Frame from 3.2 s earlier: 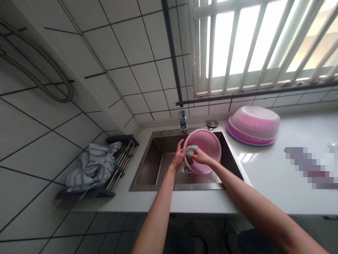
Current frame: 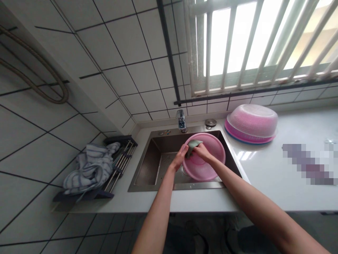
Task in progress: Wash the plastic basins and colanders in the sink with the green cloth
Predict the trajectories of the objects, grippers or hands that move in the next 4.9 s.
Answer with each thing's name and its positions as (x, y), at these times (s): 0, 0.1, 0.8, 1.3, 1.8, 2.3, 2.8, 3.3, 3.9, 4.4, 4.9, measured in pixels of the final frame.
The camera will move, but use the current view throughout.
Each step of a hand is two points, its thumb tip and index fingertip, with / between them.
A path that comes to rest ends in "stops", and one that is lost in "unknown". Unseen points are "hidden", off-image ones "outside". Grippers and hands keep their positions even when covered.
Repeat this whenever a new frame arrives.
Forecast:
green cloth: (192, 147) (195, 144) (193, 147) (192, 149) (190, 152) (187, 158) (187, 160) (187, 159) (192, 147) (194, 145) (195, 145)
right hand: (191, 148)/(191, 149) (193, 147)/(194, 147) (192, 150)/(191, 149) (191, 152)/(190, 151) (190, 155)/(189, 154) (188, 158)/(189, 158) (188, 159)/(188, 159) (187, 158)/(186, 158) (191, 150)/(190, 150) (192, 147)/(192, 148) (195, 146)/(195, 146)

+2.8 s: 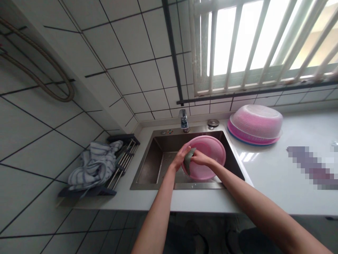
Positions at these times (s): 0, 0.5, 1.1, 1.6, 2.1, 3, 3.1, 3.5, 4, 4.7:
green cloth: (189, 159) (189, 158) (194, 147) (196, 145) (197, 144) (193, 147) (189, 156) (192, 149) (192, 150) (189, 156)
right hand: (189, 159)/(190, 159) (189, 158)/(188, 157) (193, 149)/(192, 149) (194, 147)/(194, 147) (197, 146)/(197, 146) (193, 152)/(191, 151) (190, 159)/(189, 158) (191, 153)/(191, 153) (191, 154)/(191, 153) (190, 158)/(189, 158)

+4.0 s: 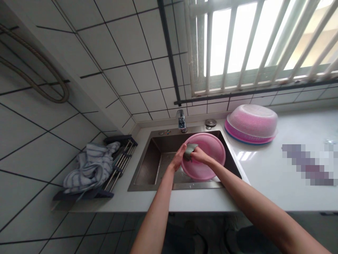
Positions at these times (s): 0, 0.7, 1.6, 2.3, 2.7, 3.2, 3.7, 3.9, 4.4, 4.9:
green cloth: (190, 150) (187, 156) (188, 156) (193, 145) (192, 147) (193, 147) (193, 146) (191, 149) (187, 157) (188, 156)
right hand: (189, 154)/(189, 153) (188, 158)/(187, 158) (189, 156)/(188, 156) (194, 147)/(193, 147) stops

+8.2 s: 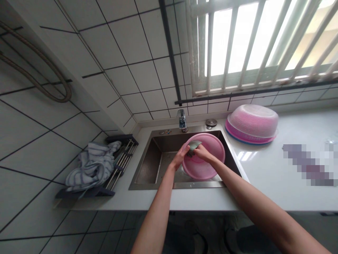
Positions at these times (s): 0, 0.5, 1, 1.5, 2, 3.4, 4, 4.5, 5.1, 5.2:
green cloth: (192, 147) (192, 149) (189, 153) (187, 157) (187, 156) (194, 146) (191, 150) (190, 151) (188, 156) (191, 149)
right hand: (192, 151)/(191, 150) (191, 152)/(190, 151) (189, 155)/(188, 154) (188, 158)/(187, 156) (188, 157)/(187, 156) (194, 149)/(193, 147) (190, 153)/(190, 153) (189, 154)/(189, 154) (188, 157)/(187, 156) (191, 150)/(190, 150)

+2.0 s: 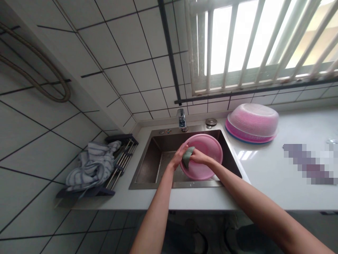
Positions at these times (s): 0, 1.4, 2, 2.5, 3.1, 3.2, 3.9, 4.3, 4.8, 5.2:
green cloth: (187, 156) (193, 145) (191, 150) (190, 151) (188, 156) (191, 149) (187, 154) (188, 153) (189, 151) (193, 146)
right hand: (187, 157)/(187, 156) (194, 149)/(193, 147) (189, 153)/(189, 153) (188, 154)/(189, 154) (187, 156)/(187, 156) (190, 149)/(190, 150) (188, 154)/(188, 153) unknown

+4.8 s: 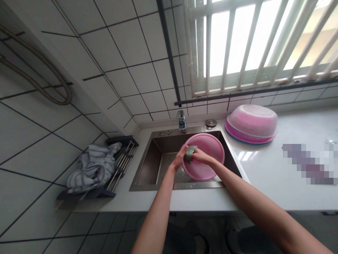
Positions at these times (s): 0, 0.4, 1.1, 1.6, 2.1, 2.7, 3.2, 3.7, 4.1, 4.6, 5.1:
green cloth: (190, 152) (193, 147) (188, 156) (189, 153) (190, 152) (195, 145) (195, 144) (190, 152) (187, 157) (188, 158) (190, 154)
right hand: (190, 155)/(190, 154) (192, 150)/(191, 150) (189, 156)/(188, 155) (189, 152)/(189, 153) (190, 152)/(191, 153) (194, 147)/(194, 148) (194, 146)/(194, 145) unknown

